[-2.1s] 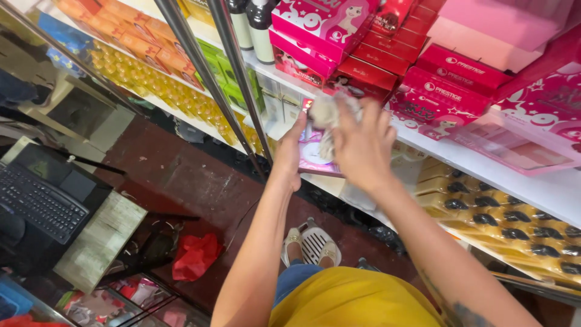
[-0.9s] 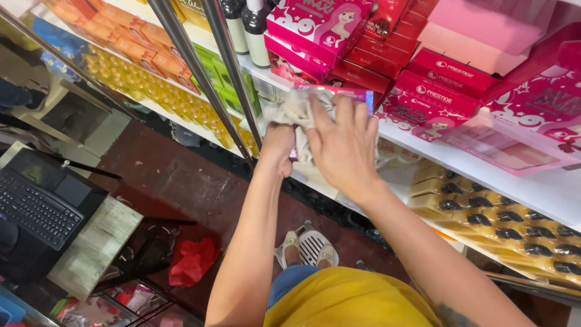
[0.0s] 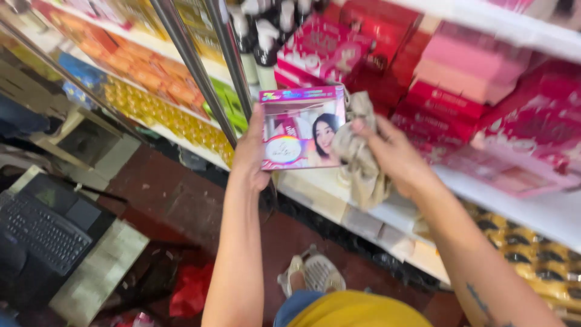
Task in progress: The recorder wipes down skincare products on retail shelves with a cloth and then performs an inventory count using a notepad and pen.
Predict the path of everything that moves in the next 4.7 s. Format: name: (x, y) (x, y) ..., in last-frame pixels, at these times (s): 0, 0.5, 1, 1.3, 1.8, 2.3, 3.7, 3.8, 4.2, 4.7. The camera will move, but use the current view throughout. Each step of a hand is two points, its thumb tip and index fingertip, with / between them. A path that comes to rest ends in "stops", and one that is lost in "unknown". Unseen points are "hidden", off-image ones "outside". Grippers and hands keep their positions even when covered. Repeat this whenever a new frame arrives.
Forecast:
beige wiping cloth: (361, 154) outside outside outside outside outside outside outside outside outside
pink New Skin skincare box: (302, 128) outside outside outside outside outside outside stops
left hand: (256, 108)/(280, 115) outside outside outside outside outside outside outside outside outside
right hand: (356, 125)/(352, 118) outside outside outside outside outside outside outside outside outside

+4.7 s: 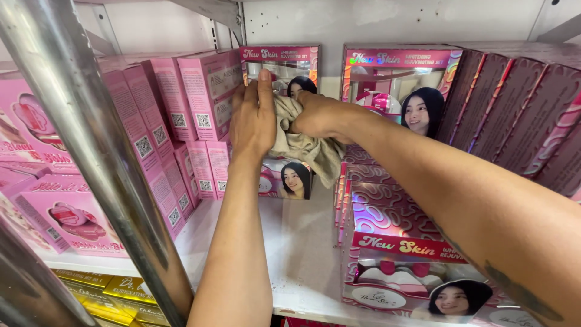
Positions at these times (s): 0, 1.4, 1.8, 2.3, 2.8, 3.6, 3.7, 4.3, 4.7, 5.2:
beige wiping cloth: (302, 136) (326, 187) hidden outside outside outside outside outside outside outside
pink New Skin skincare box: (281, 80) hidden outside outside outside outside outside outside outside outside
left hand: (262, 75)/(256, 79) (168, 160)/(119, 125) outside outside outside outside outside outside outside outside
right hand: (294, 131)/(296, 88) (345, 158)/(308, 115) unknown

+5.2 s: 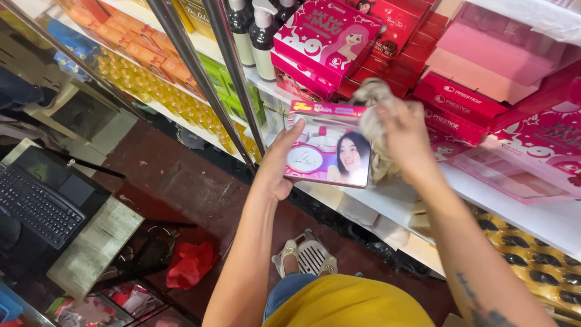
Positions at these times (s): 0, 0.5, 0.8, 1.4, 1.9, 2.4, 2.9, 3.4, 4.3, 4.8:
beige wiping cloth: (375, 123) (384, 175) (344, 101) (371, 147) outside outside outside outside outside outside
pink New Skin skincare box: (329, 144) (313, 121) (317, 131) (275, 78) hidden outside outside outside outside outside
left hand: (293, 119)/(310, 124) (279, 110)/(297, 114) (288, 106)/(308, 113) (216, 57)/(249, 51) outside outside outside outside outside outside
right hand: (378, 117)/(382, 95) (387, 138)/(369, 142) (329, 140)/(340, 114) (369, 92)/(350, 90) unknown

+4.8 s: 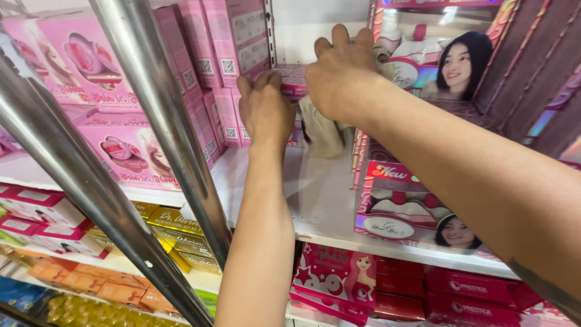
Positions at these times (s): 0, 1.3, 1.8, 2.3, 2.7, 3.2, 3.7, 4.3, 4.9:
beige wiping cloth: (323, 130) (311, 104) outside outside outside outside outside outside outside
pink New Skin skincare box: (292, 107) (291, 155) outside outside outside outside outside outside outside
left hand: (275, 92)/(277, 71) (291, 131)/(246, 119) (225, 292)/(244, 244) outside outside outside outside outside outside
right hand: (325, 90)/(325, 83) (328, 75)/(281, 58) (356, 256)/(400, 224) outside outside outside outside outside outside

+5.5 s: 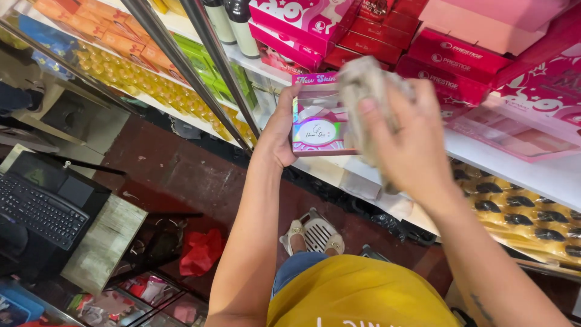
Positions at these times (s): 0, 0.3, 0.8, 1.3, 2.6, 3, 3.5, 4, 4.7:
beige wiping cloth: (368, 104) (321, 109) (314, 110) (371, 110) outside outside outside outside outside
pink New Skin skincare box: (334, 114) (335, 115) (342, 120) (305, 74) hidden hidden hidden hidden hidden
left hand: (297, 83)/(320, 92) (296, 91)/(317, 96) (294, 102)/(313, 103) (244, 44)/(275, 45) unknown
right hand: (373, 105)/(375, 85) (316, 137)/(317, 105) (310, 134)/(311, 100) (364, 71)/(358, 48) unknown

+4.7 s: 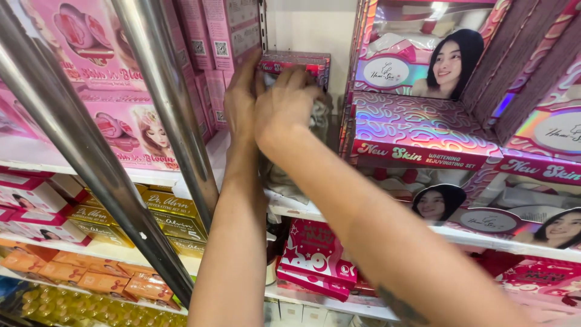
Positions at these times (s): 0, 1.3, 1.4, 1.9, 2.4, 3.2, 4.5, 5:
beige wiping cloth: (304, 145) (291, 150) (292, 151) (292, 149) (287, 142) (319, 260) outside outside
pink New Skin skincare box: (295, 86) (297, 89) (299, 91) (302, 89) (305, 98) (338, 199) outside outside
left hand: (254, 75)/(250, 50) (276, 106)/(277, 59) (275, 103)/(278, 60) (276, 92)/(279, 58) (266, 75)/(265, 65) (217, 138)/(234, 132) outside outside
right hand: (271, 111)/(277, 87) (298, 113)/(341, 85) (296, 114)/(337, 89) (301, 112)/(341, 86) (294, 128)/(329, 86) (350, 216)/(377, 143) outside/(351, 304) outside/(356, 291)

